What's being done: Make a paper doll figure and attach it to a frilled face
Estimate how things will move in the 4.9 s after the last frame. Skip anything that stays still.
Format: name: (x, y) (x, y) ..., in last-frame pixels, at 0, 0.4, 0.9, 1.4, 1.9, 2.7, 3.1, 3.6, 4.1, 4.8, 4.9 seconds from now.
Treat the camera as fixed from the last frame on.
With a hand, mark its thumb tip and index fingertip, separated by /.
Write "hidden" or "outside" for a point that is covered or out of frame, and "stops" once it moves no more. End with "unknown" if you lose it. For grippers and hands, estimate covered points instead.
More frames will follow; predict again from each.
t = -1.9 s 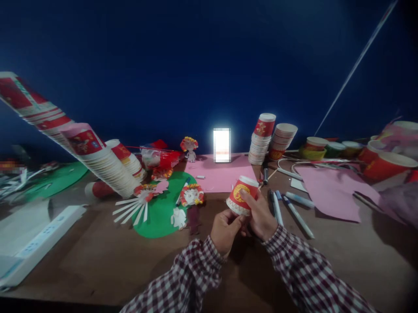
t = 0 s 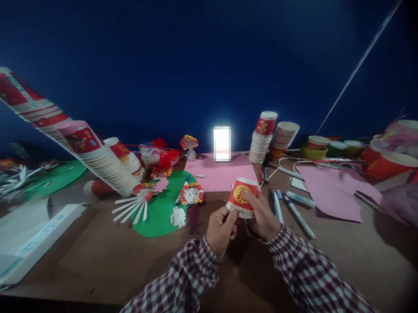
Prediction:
left hand: (239, 209)/(239, 216) (233, 207)/(235, 217) (235, 208)/(236, 217) (243, 211)/(245, 227) (247, 218)/(250, 222) (249, 221)/(249, 233) (247, 221)/(251, 231) (247, 215)/(250, 220) (255, 226)/(255, 230) (247, 220)/(249, 231) (248, 222)/(253, 225)
right hand: (241, 192)/(241, 189) (247, 189)/(244, 185) (246, 188)/(243, 185) (242, 190)/(239, 184) (245, 187)/(242, 184) (240, 192)/(237, 193) (246, 187)/(241, 184) (242, 188)/(238, 187) (248, 186)/(242, 185) (245, 190)/(238, 188) (246, 189)/(238, 185)

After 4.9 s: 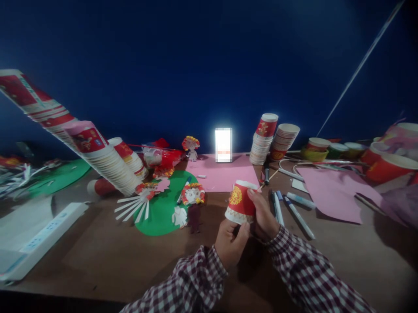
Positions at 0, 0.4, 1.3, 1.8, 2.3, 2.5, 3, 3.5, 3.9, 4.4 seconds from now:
red paper cup with gold emblem: (242, 202) (244, 199) (238, 199) (240, 199) (239, 202) (239, 202) (243, 200) (242, 204) (241, 210) (245, 200)
left hand: (248, 222)/(253, 225) (245, 218)/(247, 227) (246, 214)/(248, 230) (247, 213)/(250, 215) (249, 220)/(253, 229) (251, 221)/(259, 219) (245, 219)/(248, 238) (251, 222)/(256, 217) (251, 231)/(252, 228) (250, 217)/(252, 219)
right hand: (246, 189)/(239, 186) (250, 188)/(242, 186) (240, 192)/(239, 185) (241, 192)/(239, 188) (242, 190)/(239, 192) (243, 190)/(238, 191) (247, 189)/(241, 188) (247, 190)/(237, 192) (250, 193)/(239, 188) (254, 185)/(244, 183)

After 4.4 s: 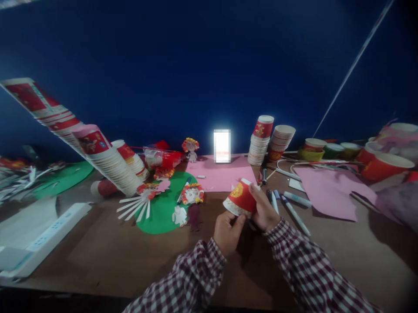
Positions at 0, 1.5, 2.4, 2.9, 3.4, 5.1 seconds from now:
red paper cup with gold emblem: (241, 198) (244, 196) (248, 194) (243, 200) (248, 197) (222, 184)
left hand: (246, 214)/(248, 216) (246, 214)/(249, 232) (258, 244)/(254, 253) (247, 217)/(251, 237) (251, 220)/(253, 228) (223, 191)/(227, 195)

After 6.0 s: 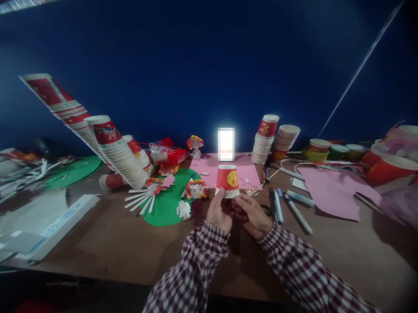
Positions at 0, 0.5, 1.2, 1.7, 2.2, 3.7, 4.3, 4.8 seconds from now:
right hand: (234, 198)/(236, 202) (232, 198)/(232, 204) (230, 201)/(231, 204) (242, 190)/(239, 193) (241, 190)/(241, 194) (240, 193)/(239, 192) (239, 190)/(239, 197) (236, 193)/(237, 200)

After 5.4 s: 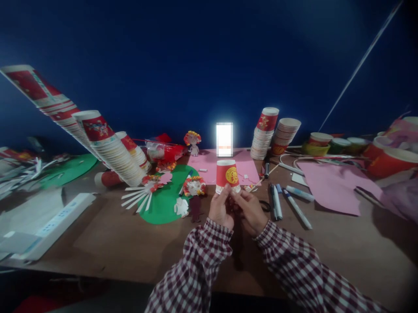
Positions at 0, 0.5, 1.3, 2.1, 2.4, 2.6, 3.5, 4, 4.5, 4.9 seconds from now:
red paper cup with gold emblem: (227, 177) (226, 177) (224, 179) (231, 179) (234, 180) (235, 180) (227, 178) stops
left hand: (230, 183)/(230, 187) (228, 182)/(228, 189) (227, 182)/(228, 190) (242, 195)/(237, 192) (243, 199)/(238, 192) (239, 198)/(237, 196) (236, 194)/(232, 191) (229, 189)/(228, 188) stops
right hand: (232, 192)/(234, 200) (231, 195)/(231, 200) (233, 193)/(231, 201) (240, 188)/(234, 191) (238, 191)/(233, 186) (238, 190)/(234, 188) (236, 190)/(234, 186) (234, 194)/(238, 184) (237, 191)/(241, 181) (236, 192)/(242, 179)

